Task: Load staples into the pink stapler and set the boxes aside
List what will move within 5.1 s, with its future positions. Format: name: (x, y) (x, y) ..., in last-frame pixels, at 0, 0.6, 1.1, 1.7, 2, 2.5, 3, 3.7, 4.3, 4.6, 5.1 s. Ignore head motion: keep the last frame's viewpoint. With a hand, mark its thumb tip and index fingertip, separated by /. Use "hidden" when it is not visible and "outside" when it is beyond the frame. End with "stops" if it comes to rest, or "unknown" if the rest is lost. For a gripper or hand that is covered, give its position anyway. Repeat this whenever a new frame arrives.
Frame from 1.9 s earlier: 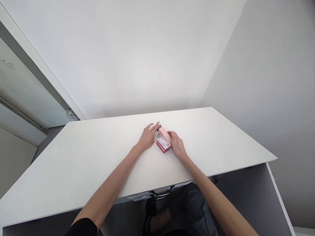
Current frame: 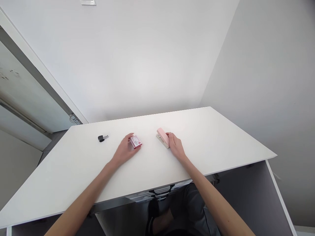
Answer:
pink stapler: (163, 137) (163, 138) (163, 138) (163, 138) (163, 138) (163, 138) (163, 138) (151, 149) (151, 153) (155, 151) (155, 151)
red and white staple box: (135, 140) (100, 145) (112, 142) stops
red and white staple box: (136, 144) (99, 149) (98, 148) (104, 146) stops
red and white staple box: (137, 147) (98, 153) (97, 153) (101, 152) stops
left hand: (139, 147)/(134, 134) (109, 149)/(91, 142) (108, 149)/(91, 143) (111, 148)/(101, 141) (111, 148)/(101, 142) (110, 152)/(98, 143) (111, 152)/(99, 141) (145, 155)/(146, 150) (149, 157)/(146, 158) (155, 159)/(151, 160) (152, 159)/(155, 158)
right hand: (171, 133)/(164, 136) (171, 133)/(164, 137) (171, 134)/(164, 137) (170, 135)/(165, 137) (170, 135)/(165, 138) (170, 135)/(165, 138) (166, 137)/(164, 137) (154, 154)/(153, 150) (152, 156)/(153, 153) (155, 152)/(153, 151) (155, 153)/(154, 152)

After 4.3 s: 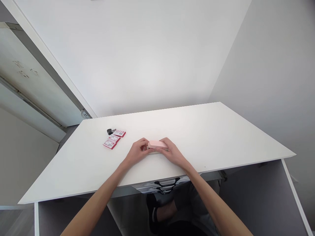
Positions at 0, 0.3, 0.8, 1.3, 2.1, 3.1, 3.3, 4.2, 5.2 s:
left hand: (155, 149)/(152, 150) (160, 151)/(156, 152) (158, 151)/(161, 150) (158, 150)/(159, 150) (158, 151)/(159, 151) (157, 150)/(158, 152) (157, 150)/(158, 152) (159, 149)/(159, 151) (123, 143)/(123, 141)
right hand: (157, 148)/(158, 146) (160, 144)/(159, 143) (161, 145)/(159, 144) (161, 145)/(159, 145) (160, 147)/(158, 146) (161, 146)/(158, 145) (161, 147)/(158, 145) (163, 145)/(159, 146) (162, 144)/(160, 146)

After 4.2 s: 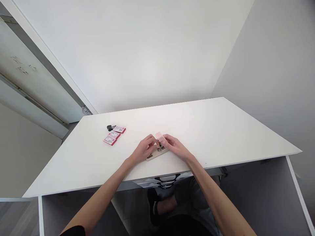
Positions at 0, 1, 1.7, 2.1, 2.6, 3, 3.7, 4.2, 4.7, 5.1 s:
pink stapler: (160, 144) (161, 143) (153, 138) (133, 127) (122, 123) (125, 124) stops
red and white staple box: (110, 140) (110, 140) (110, 140) (110, 140) (110, 140) (110, 140) (138, 155) (147, 147) (148, 146) (151, 148)
left hand: (158, 145)/(159, 147) (122, 139)/(123, 137) (118, 147)/(121, 145) (110, 146)/(111, 143) (105, 146)/(106, 143) (105, 147)/(101, 140) (128, 159)/(135, 152) (139, 144)/(145, 152) (147, 146)/(144, 154) (149, 148)/(145, 156)
right hand: (162, 141)/(158, 142) (162, 141)/(160, 142) (156, 142)/(154, 134) (137, 132)/(136, 121) (125, 129)/(124, 119) (129, 131)/(134, 120) (136, 164)/(135, 148) (146, 156)/(150, 140) (148, 156)/(148, 141) (148, 155)/(147, 140)

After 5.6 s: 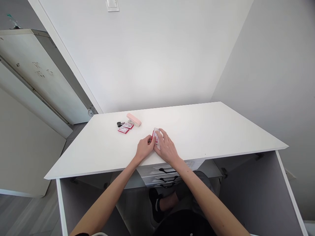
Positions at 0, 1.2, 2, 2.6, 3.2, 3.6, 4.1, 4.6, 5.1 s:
red and white staple box: (155, 136) (157, 136) (161, 133) (161, 132) (159, 134) (158, 135) (157, 136) (121, 138) (116, 137)
left hand: (155, 137)/(152, 144) (156, 135)/(155, 140) (166, 132)/(164, 126) (168, 133)/(166, 124) (163, 138)/(161, 130) (161, 138)/(159, 131) (160, 138)/(159, 132) (126, 140)/(126, 136) (116, 143)/(111, 141)
right hand: (155, 143)/(154, 131) (167, 131)/(166, 139) (168, 130)/(167, 138) (170, 129)/(169, 138) (171, 129)/(169, 138) (168, 131)/(166, 128) (166, 132)/(163, 129) (166, 135)/(163, 133) (184, 137)/(181, 137)

